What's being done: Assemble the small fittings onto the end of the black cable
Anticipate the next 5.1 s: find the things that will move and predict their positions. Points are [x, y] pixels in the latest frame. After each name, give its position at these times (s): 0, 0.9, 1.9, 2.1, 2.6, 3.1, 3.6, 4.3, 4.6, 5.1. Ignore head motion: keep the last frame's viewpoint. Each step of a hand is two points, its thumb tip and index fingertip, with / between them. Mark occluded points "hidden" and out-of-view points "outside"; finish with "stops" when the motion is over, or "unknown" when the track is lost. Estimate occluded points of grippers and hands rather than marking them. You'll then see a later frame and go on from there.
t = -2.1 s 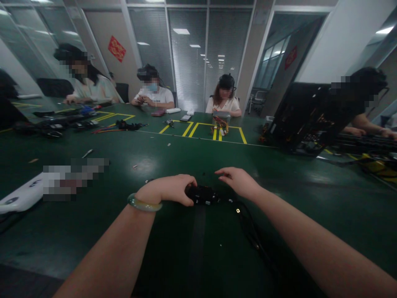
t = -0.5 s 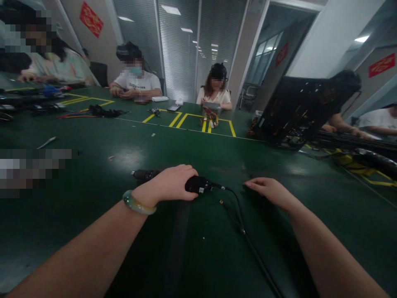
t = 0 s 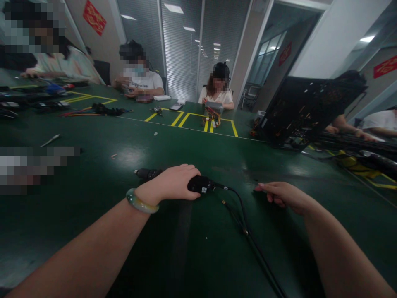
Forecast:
black cable with ring terminals: [251, 240] [251, 240] [250, 235] [246, 234] [234, 239] [235, 236] [237, 235] [234, 235] [232, 234] [231, 233]
left hand: [200, 194]/[199, 181] [201, 196]/[203, 179] [208, 190]/[212, 177] [207, 188]/[211, 176] [198, 192]/[208, 178] [200, 190]/[202, 176] [196, 199]/[199, 182] [211, 190]/[214, 183] [212, 189]/[215, 182] [213, 189]/[217, 188]
right hand: [260, 184]/[256, 190] [241, 209]/[246, 212] [228, 193]/[226, 191] [226, 187]/[225, 187] [222, 193]/[221, 194] [224, 192]/[223, 191] [226, 197]/[223, 197] [223, 192]/[222, 192] [223, 192]/[222, 193] [221, 191]/[219, 192]

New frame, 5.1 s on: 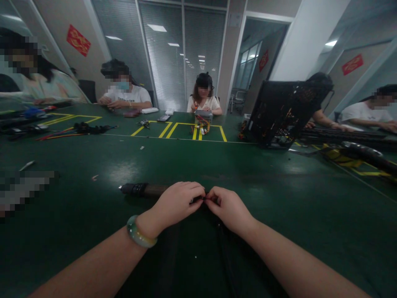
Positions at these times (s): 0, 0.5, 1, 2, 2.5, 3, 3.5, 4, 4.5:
black cable with ring terminals: [223, 247] [223, 245] [223, 242] [223, 236] [221, 234] [223, 236] [223, 236] [223, 234] [222, 231]

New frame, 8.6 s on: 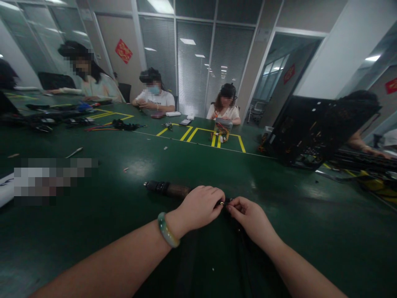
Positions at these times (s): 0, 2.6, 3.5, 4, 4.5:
black cable with ring terminals: [243, 248] [245, 252] [244, 245] [243, 244] [252, 254]

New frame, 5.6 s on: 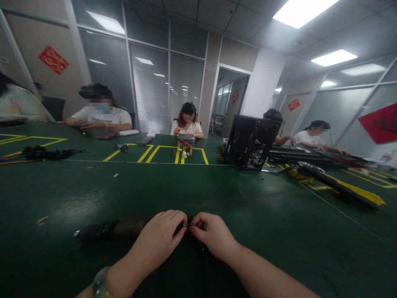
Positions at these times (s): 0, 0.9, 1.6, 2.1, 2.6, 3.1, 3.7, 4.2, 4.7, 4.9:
black cable with ring terminals: [207, 267] [208, 265] [209, 280] [213, 282] [214, 277] [210, 280] [209, 272] [208, 269] [207, 272] [208, 275]

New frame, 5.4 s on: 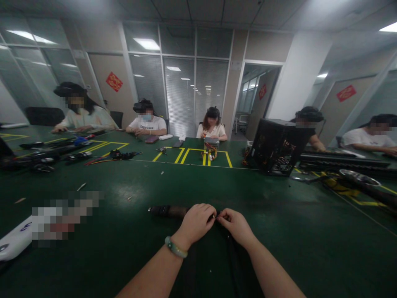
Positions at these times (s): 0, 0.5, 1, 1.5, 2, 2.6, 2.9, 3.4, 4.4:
black cable with ring terminals: [233, 257] [231, 251] [231, 246] [233, 251] [234, 252] [234, 253] [233, 250] [232, 252] [233, 254]

